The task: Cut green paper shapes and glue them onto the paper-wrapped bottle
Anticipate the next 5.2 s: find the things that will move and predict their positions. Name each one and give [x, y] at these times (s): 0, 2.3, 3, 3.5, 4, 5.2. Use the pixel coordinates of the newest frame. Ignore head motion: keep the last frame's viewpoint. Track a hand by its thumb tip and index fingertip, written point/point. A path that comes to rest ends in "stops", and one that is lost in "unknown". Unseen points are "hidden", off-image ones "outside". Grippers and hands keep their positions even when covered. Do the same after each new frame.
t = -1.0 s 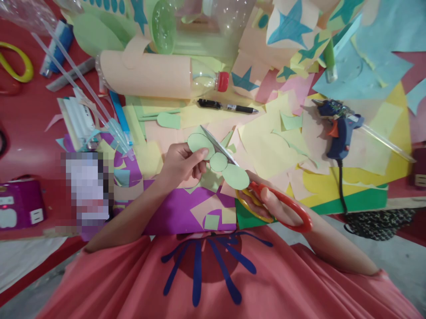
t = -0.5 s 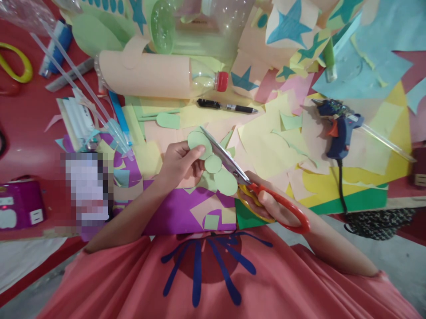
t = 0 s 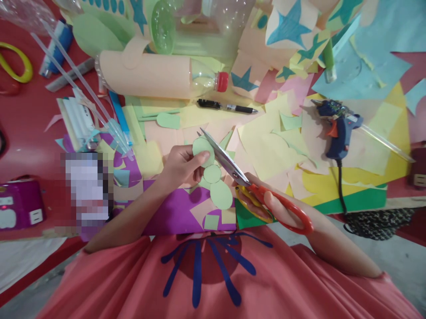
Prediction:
red and yellow scissors: [248, 183] [253, 186] [258, 187] [263, 173] [262, 144] [264, 140]
green paper propeller cutout: [212, 173] [195, 180] [192, 179] [195, 174] [200, 166] [216, 153]
left hand: [209, 155]/[202, 169] [214, 161]/[206, 171] [217, 159]/[204, 174] [210, 151]/[208, 166] [207, 137]/[204, 156] [219, 161]/[220, 143]
right hand: [262, 194]/[232, 192] [266, 204]/[244, 204] [270, 202]/[251, 201] [256, 186]/[247, 176] [266, 156]/[260, 141] [211, 149]/[224, 158]

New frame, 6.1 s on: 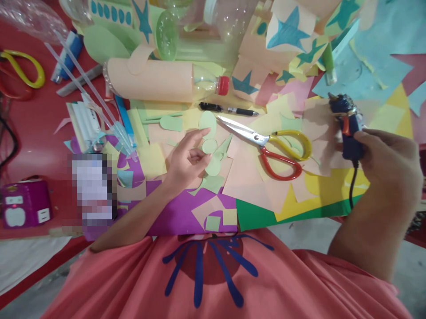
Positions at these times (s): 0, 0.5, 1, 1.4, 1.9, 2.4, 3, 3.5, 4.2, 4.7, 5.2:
blue hot glue gun: [348, 131] [363, 132] [262, 141] [260, 144] [259, 144] [260, 146] [257, 147] [261, 145] [257, 148] [304, 131] [355, 123]
left hand: [212, 155]/[211, 132] [209, 155]/[210, 130] [211, 156]/[208, 125] [212, 156]/[207, 121] [210, 156]/[206, 121] [211, 158]/[208, 124] [213, 158]/[206, 122] [213, 159]/[208, 124] [213, 158]/[205, 120] stops

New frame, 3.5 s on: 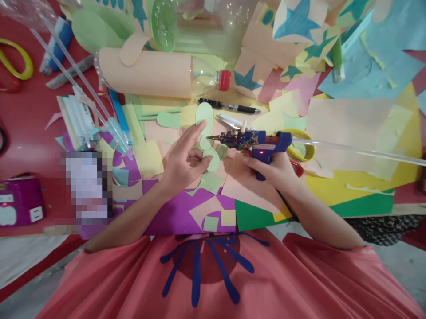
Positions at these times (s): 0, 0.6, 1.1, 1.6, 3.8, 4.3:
green paper propeller cutout: [207, 140] [204, 139] [203, 138] [204, 139] [242, 126] [238, 125]
blue hot glue gun: [262, 145] [258, 148] [308, 131] [360, 124] stops
paper-wrapped bottle with red cap: [161, 74] [161, 74] [161, 74] [161, 74] [141, 88] [166, 146]
left hand: [212, 158]/[207, 122] [211, 158]/[204, 118] [210, 157]/[201, 118] [208, 155]/[202, 118] [142, 122]/[138, 60] [164, 170]/[175, 122]
right hand: [238, 158]/[250, 162] [236, 162]/[247, 163] [302, 140]/[298, 146] [354, 119]/[357, 139] [234, 148]/[241, 107] [234, 150]/[234, 115]

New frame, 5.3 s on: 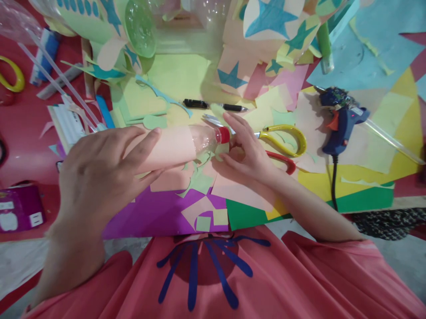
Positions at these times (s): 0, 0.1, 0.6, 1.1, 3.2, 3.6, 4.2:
green paper propeller cutout: [224, 133] [224, 126] [221, 115] [222, 118] [231, 134] [199, 87] [182, 57]
paper-wrapped bottle with red cap: [161, 149] [160, 147] [161, 149] [161, 149] [178, 165] [165, 141] [195, 120]
left hand: [161, 164]/[158, 132] [160, 163]/[155, 131] [164, 163]/[149, 133] [164, 162]/[150, 133] [178, 174]/[170, 154] [172, 159]/[151, 132] unknown
right hand: [219, 156]/[218, 115] [220, 155]/[227, 107] [225, 163]/[213, 114] [227, 156]/[214, 115] [235, 158]/[210, 116] [237, 148]/[233, 107] [215, 169]/[205, 129]

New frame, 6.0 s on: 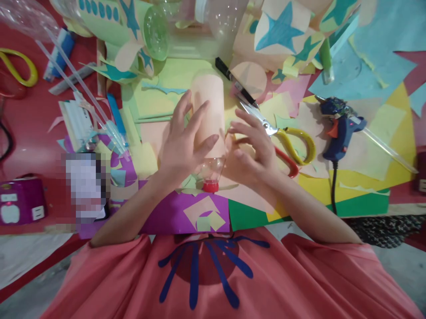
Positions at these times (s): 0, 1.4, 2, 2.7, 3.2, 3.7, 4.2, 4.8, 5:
green paper propeller cutout: [211, 189] [209, 176] [209, 176] hidden hidden hidden hidden hidden hidden
paper-wrapped bottle with red cap: [209, 126] [203, 95] stops
small rounded green paper piece: hidden [189, 131] [222, 145] [219, 145] [222, 150] stops
left hand: [221, 143]/[213, 107] [178, 125]/[180, 130] [219, 152]/[212, 154] [217, 150]/[208, 148] [228, 128]/[215, 133] [228, 123]/[220, 126] [228, 138]/[211, 144] [226, 136]/[206, 146] [228, 134]/[208, 145]
right hand: [231, 151]/[223, 126] [232, 150]/[221, 145] [219, 154]/[216, 138] [219, 152]/[226, 149] [225, 163]/[223, 164] [224, 162]/[222, 162] [222, 156]/[223, 155] [224, 137]/[228, 147] [224, 136]/[228, 147]

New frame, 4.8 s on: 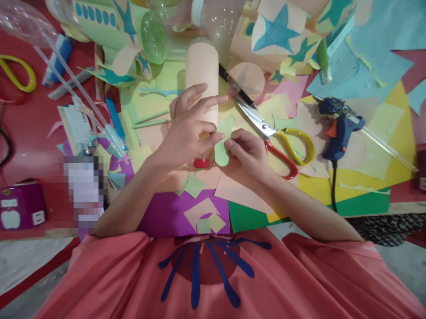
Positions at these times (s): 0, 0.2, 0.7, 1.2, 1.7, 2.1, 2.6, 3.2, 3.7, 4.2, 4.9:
paper-wrapped bottle with red cap: [202, 97] [202, 97] [202, 97] [186, 82] [200, 82] stops
small rounded green paper piece: [222, 149] [222, 149] [229, 148] [230, 142] [220, 141] [214, 144] [216, 147] stops
left hand: [225, 138]/[205, 148] [226, 136]/[207, 147] [227, 156]/[227, 153] [217, 156]/[210, 148] [215, 150]/[211, 140] [212, 143]/[206, 133] [214, 145]/[207, 130] [216, 148]/[206, 127] [214, 148]/[208, 130] [219, 150]/[209, 131] [222, 144]/[205, 155]
right hand: [223, 139]/[227, 149] [223, 139]/[227, 149] [228, 142]/[238, 150] [230, 139]/[236, 150] [227, 143]/[223, 144] [217, 151]/[225, 147] [215, 148]/[221, 156] [215, 147]/[221, 154] [220, 147]/[222, 155] [215, 148]/[220, 156] [214, 150]/[218, 158]

